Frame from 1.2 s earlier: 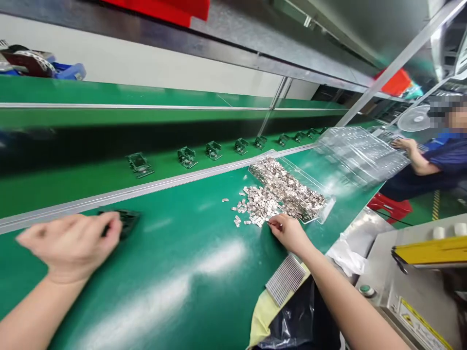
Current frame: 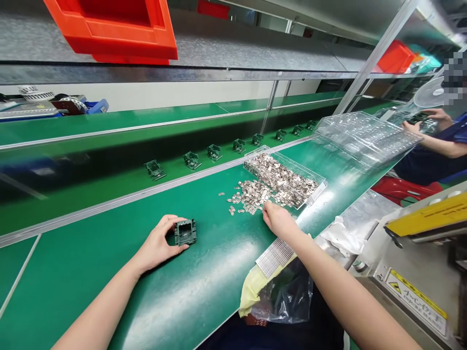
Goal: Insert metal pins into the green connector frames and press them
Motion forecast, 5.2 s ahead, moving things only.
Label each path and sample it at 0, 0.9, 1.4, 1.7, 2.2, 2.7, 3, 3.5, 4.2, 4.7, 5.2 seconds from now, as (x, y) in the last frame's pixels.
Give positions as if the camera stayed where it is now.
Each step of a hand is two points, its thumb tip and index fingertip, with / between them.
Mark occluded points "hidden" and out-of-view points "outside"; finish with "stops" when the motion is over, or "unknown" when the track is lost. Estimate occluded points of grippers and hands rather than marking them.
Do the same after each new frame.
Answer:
green connector frame: (185, 232) (259, 257) (260, 262) (258, 265) (259, 271) (263, 260) (291, 240) (293, 248) (291, 247) (273, 251) (272, 253)
small silver metal pin: (263, 209) (272, 262) (262, 266) hidden hidden hidden hidden hidden hidden hidden hidden
left hand: (188, 243)/(187, 223) (261, 275)/(254, 246) (262, 271)/(258, 250) (258, 267)/(254, 253) (261, 271)/(256, 257) (267, 262)/(260, 248) (287, 244)/(290, 230) (292, 250)/(288, 237) (290, 248)/(287, 236) (277, 251)/(266, 239) (273, 256)/(268, 243)
right hand: (265, 212)/(264, 215) (275, 266)/(272, 266) (264, 265)/(271, 258) (265, 267)/(271, 262) (264, 272)/(274, 267) (294, 277)/(293, 277) (286, 273)/(283, 273) (287, 276)/(283, 280) (285, 279)/(285, 289) (293, 285)/(279, 278) (299, 278)/(301, 278)

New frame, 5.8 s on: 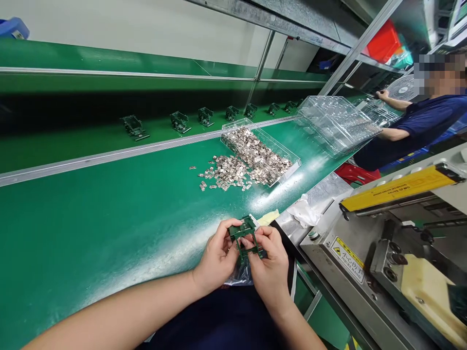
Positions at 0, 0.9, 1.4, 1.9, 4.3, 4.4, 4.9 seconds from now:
green connector frame: (246, 236) (287, 258) (430, 344) outside hidden hidden hidden
green connector frame: (458, 299) (458, 299) (458, 299) (458, 299) (85, 129) (87, 133) (105, 131)
left hand: (241, 240)/(242, 226) (285, 259)/(278, 239) unknown
right hand: (249, 239)/(246, 240) (296, 286)/(304, 242) unknown

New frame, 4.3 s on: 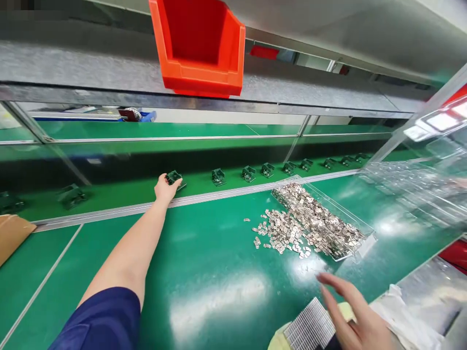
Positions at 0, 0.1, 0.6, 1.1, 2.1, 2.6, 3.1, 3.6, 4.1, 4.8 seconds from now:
green connector frame: (174, 179) (174, 181) (188, 178) stops
green connector frame: (71, 195) (71, 195) (76, 190) (97, 199) (205, 266) (224, 289) (262, 304) (261, 316) (262, 326) (271, 349)
small silver metal pin: hidden hidden hidden (239, 225) (275, 303) (273, 324) (286, 328) (267, 325) hidden hidden
left hand: (182, 180)/(169, 175) (181, 182)/(167, 175) (84, 192)/(53, 189) (106, 201)/(103, 203) (201, 293)/(209, 240) (228, 305)/(225, 273) (267, 331)/(251, 289) (268, 336)/(255, 295) (266, 335)/(257, 304) (274, 349)/(264, 322)

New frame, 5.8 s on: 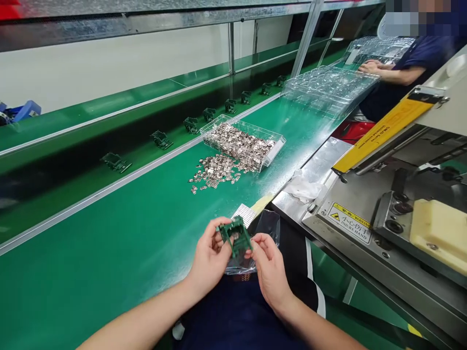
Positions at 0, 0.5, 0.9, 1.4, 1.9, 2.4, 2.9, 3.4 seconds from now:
green connector frame: (236, 236) (252, 206) (252, 206) (236, 205) (234, 227) (238, 231) (441, 299) outside
left hand: (237, 234)/(232, 220) (247, 211)/(247, 198) (246, 210)/(247, 197) (238, 208)/(229, 197) (232, 230)/(227, 216) (234, 236)/(231, 222) (362, 269)/(362, 224) outside
right hand: (248, 240)/(249, 241) (243, 230)/(242, 241) (243, 237)/(242, 247) (250, 240)/(249, 243) (236, 229)/(233, 228) (238, 231)/(247, 230) outside outside

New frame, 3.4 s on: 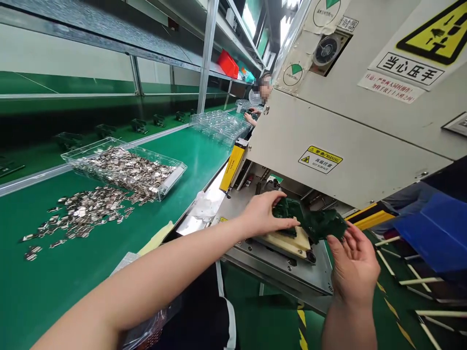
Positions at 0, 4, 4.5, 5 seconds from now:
green connector frame: (288, 213) outside stops
right hand: (326, 233)/(344, 222) outside/(9, 310) outside/(9, 334) outside

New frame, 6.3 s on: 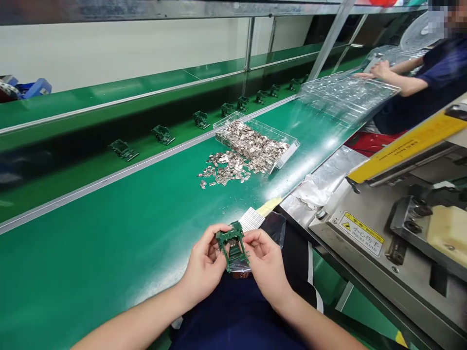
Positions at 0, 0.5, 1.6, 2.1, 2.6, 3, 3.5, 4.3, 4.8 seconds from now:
green connector frame: (232, 244) (259, 205) (258, 204) (254, 220) (253, 224) (257, 228) (272, 235) (452, 321) outside
left hand: (231, 245)/(229, 231) (260, 209)/(256, 195) (256, 209)/(256, 195) (252, 223)/(249, 209) (253, 228)/(248, 214) (256, 233)/(254, 218) (274, 237)/(268, 221) (401, 296)/(422, 261) outside
right hand: (242, 242)/(246, 243) (252, 232)/(251, 236) (251, 236)/(252, 244) (274, 231)/(271, 230) (254, 224)/(253, 228) (259, 226)/(268, 222) (285, 236)/(285, 222) outside outside

